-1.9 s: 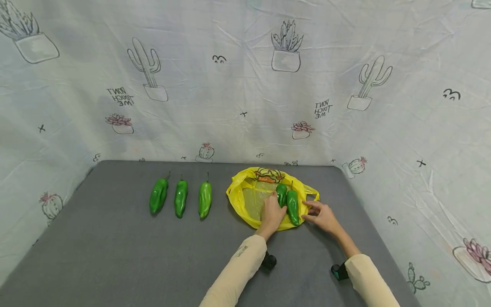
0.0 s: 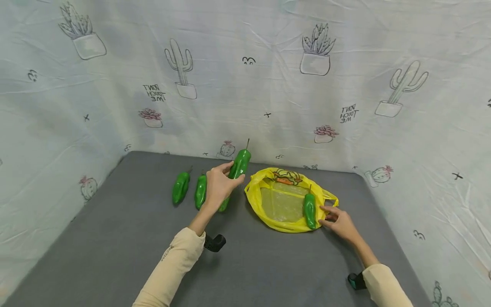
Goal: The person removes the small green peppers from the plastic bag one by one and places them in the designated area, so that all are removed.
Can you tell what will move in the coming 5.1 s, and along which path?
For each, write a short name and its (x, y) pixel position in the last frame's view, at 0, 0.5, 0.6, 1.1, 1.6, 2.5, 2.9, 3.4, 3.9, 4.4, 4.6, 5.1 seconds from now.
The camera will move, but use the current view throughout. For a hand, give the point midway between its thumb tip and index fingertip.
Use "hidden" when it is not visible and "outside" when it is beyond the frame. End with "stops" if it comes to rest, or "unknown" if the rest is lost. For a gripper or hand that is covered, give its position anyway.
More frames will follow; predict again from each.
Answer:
green pepper: (239, 166) (217, 163) (213, 163) (187, 162) (172, 166) (150, 177) (153, 182) (156, 184) stops
left hand: (237, 169) (213, 166) (210, 165) (183, 165) (167, 170) (144, 181) (145, 188) (149, 188) (150, 188) stops

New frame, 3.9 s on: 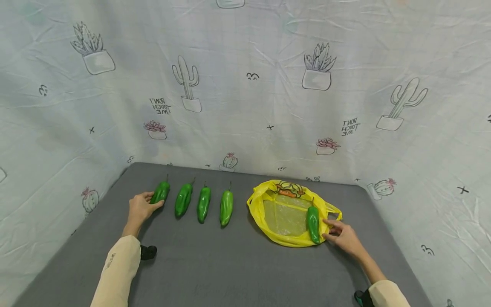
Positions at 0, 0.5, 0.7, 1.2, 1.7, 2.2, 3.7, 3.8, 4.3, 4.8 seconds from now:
green pepper: (313, 224) (313, 224) (313, 224) (313, 224) (313, 224) (313, 224) (313, 221) (312, 220) (311, 217) (308, 214)
left hand: (153, 199) (155, 199) (155, 198) (155, 197) (158, 182) (199, 177) (311, 218) (311, 218) (311, 217) (308, 214)

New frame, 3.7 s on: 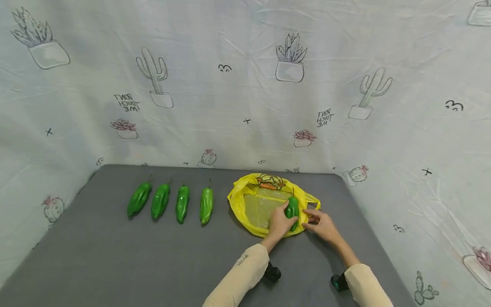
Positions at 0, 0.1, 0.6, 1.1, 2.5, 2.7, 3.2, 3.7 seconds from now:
green pepper: (293, 212) (292, 211) (291, 209) (288, 206) (203, 185) (183, 184) (133, 185) (113, 193)
left hand: (291, 210) (291, 210) (290, 209) (287, 206) (199, 186) (179, 185) (126, 185) (104, 195)

